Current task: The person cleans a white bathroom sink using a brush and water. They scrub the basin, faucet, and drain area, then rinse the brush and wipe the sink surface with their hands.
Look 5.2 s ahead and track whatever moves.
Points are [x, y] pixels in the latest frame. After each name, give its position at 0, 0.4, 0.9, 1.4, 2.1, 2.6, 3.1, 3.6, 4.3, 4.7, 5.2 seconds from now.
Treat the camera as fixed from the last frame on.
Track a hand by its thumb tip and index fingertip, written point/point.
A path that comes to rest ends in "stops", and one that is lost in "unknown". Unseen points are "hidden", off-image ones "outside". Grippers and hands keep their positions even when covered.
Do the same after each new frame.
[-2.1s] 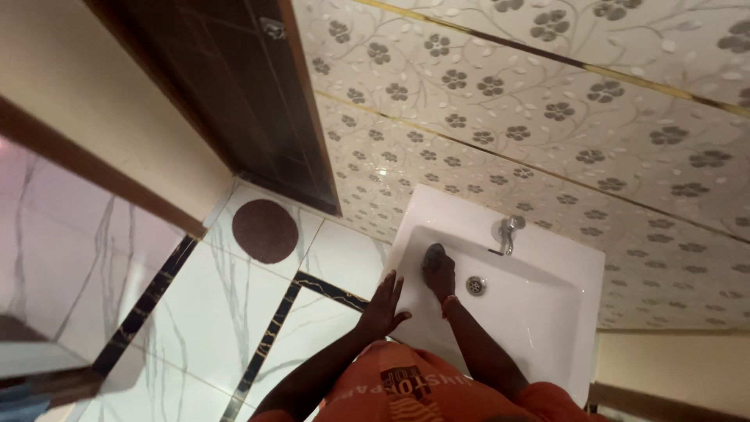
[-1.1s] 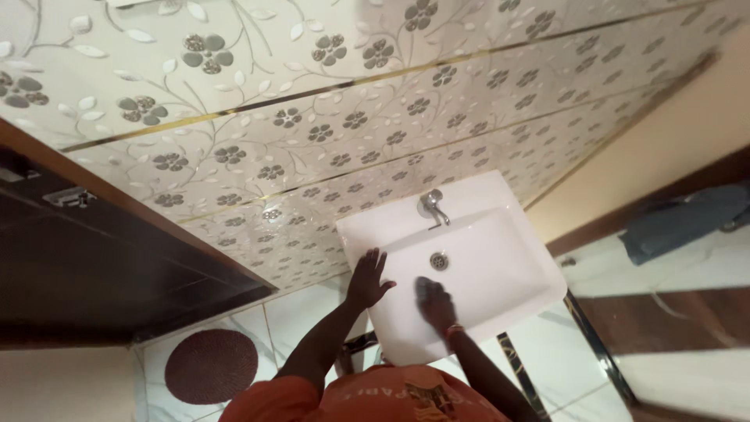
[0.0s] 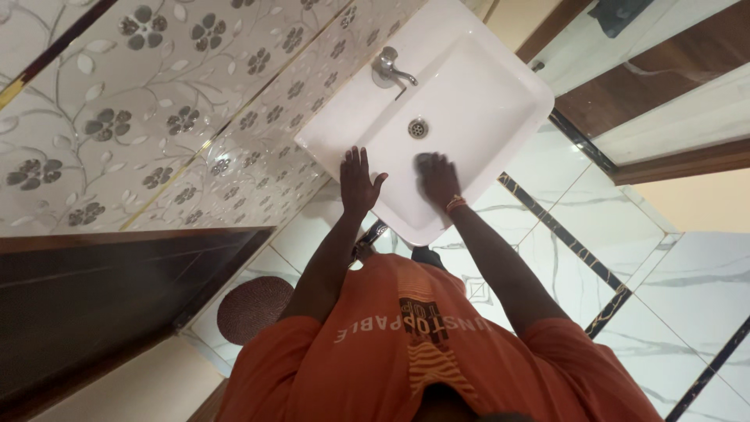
dark gray oval scrub brush: [425, 166] [388, 173] [460, 134] [389, 170] [472, 74] [391, 158] [465, 73] [412, 144] [475, 98] [424, 195] [482, 126]
left hand: [387, 173]/[362, 148] [385, 171]/[362, 148] [386, 174]/[361, 149] [382, 164]/[353, 145] [408, 178]/[375, 167] [406, 178]/[374, 168] [408, 177]/[373, 167] [405, 178]/[371, 170] [405, 178]/[373, 171] stops
right hand: [421, 176]/[423, 159] [388, 186]/[387, 168] [451, 143]/[451, 121] [402, 184]/[385, 164] [473, 86]/[464, 73] [404, 167]/[388, 160] [467, 88]/[455, 74] [414, 150]/[396, 143] [479, 108]/[463, 100] [437, 199]/[420, 197] [480, 137]/[472, 124]

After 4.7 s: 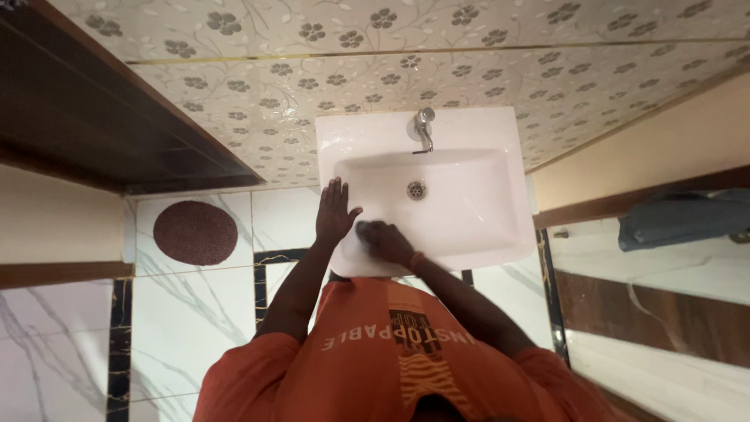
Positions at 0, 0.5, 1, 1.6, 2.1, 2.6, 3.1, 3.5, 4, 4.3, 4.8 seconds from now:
dark gray oval scrub brush: [366, 232] [450, 218] [377, 212] [361, 219] [471, 211] [378, 236] [462, 208] [385, 228] [433, 222] [368, 239] [418, 230]
right hand: [372, 243]/[361, 231] [442, 225]/[443, 211] [374, 220]/[377, 206] [356, 230]/[358, 212] [457, 217]/[462, 204] [383, 248]/[375, 223] [438, 218]/[448, 197] [380, 248]/[374, 225] [409, 233]/[418, 214] [360, 253]/[357, 237] [404, 232]/[405, 232]

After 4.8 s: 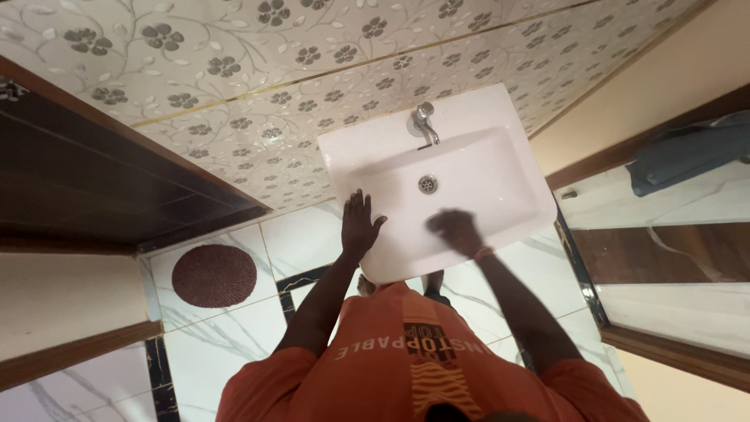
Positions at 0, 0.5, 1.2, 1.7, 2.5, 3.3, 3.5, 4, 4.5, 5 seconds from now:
dark gray oval scrub brush: [446, 222] [469, 212] [418, 229] [456, 216] [442, 226] [425, 226] [485, 203] [398, 240] [499, 194] [399, 203]
right hand: [434, 227]/[434, 227] [456, 213]/[450, 213] [407, 233]/[402, 232] [452, 224]/[442, 220] [431, 231]/[429, 227] [415, 249]/[414, 228] [453, 219]/[472, 193] [391, 271]/[388, 239] [469, 215]/[486, 186] [400, 241]/[383, 209]

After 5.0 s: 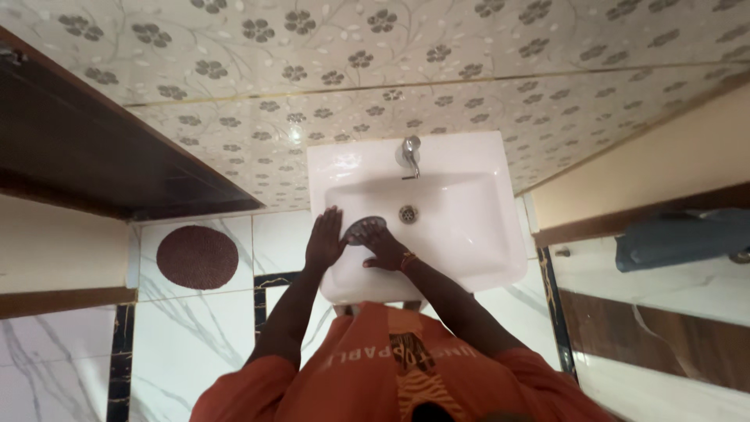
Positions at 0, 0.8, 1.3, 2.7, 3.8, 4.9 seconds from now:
dark gray oval scrub brush: [366, 230] [420, 196] [373, 226] [374, 251] [386, 218] [430, 242]
left hand: [352, 238]/[338, 212] [354, 240]/[336, 208] [349, 240]/[334, 209] [353, 237]/[337, 210] [396, 271]/[370, 252] [400, 271]/[375, 250]
right hand: [358, 268]/[348, 233] [394, 210]/[409, 187] [360, 241]/[360, 227] [371, 283]/[364, 255] [378, 244]/[372, 218] [424, 263]/[419, 247]

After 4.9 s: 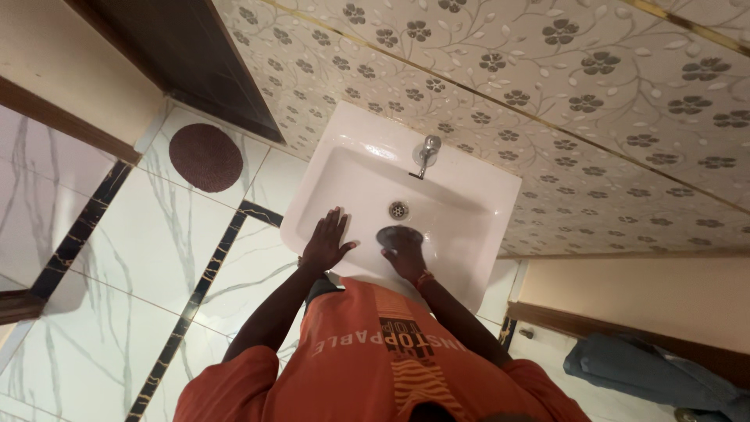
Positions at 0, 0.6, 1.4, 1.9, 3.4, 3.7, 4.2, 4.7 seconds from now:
dark gray oval scrub brush: [398, 237] [393, 228] [390, 242] [393, 243] [369, 241] [426, 262] [341, 235] [416, 258]
left hand: [355, 244]/[344, 214] [354, 244]/[342, 215] [335, 235]/[327, 202] [317, 230]/[313, 197] [322, 229]/[321, 199] stops
right hand: [382, 252]/[386, 236] [370, 249]/[381, 219] [363, 247]/[376, 230] [366, 252]/[379, 230] [350, 250]/[352, 229] [397, 259]/[422, 246] [328, 246]/[325, 231] [383, 255]/[409, 246]

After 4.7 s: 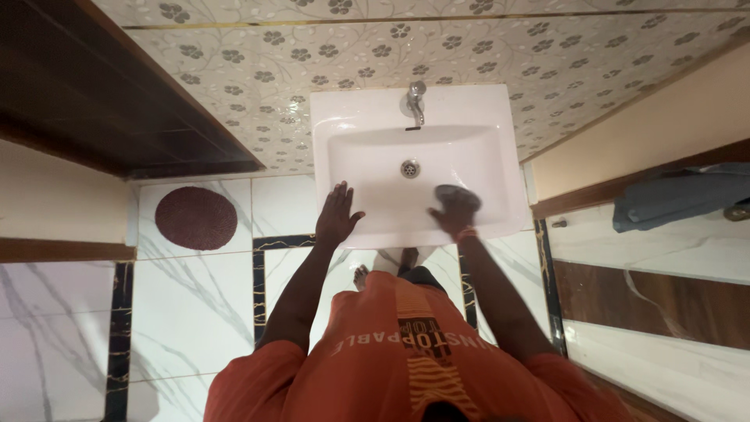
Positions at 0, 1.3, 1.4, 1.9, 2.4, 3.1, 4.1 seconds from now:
dark gray oval scrub brush: [456, 197] [469, 188] [467, 186] [369, 156] [458, 156] [381, 206] [408, 187]
left hand: [363, 214]/[348, 189] [361, 212]/[348, 187] [362, 211]/[348, 186] [362, 208]/[347, 181] [363, 208]/[348, 180] [369, 215]/[371, 194] [422, 189]/[415, 188]
right hand: [426, 210]/[443, 191] [433, 199]/[454, 175] [432, 196]/[455, 170] [355, 176]/[355, 150] [430, 168]/[447, 150] [392, 211]/[377, 195] [536, 192]/[541, 173]

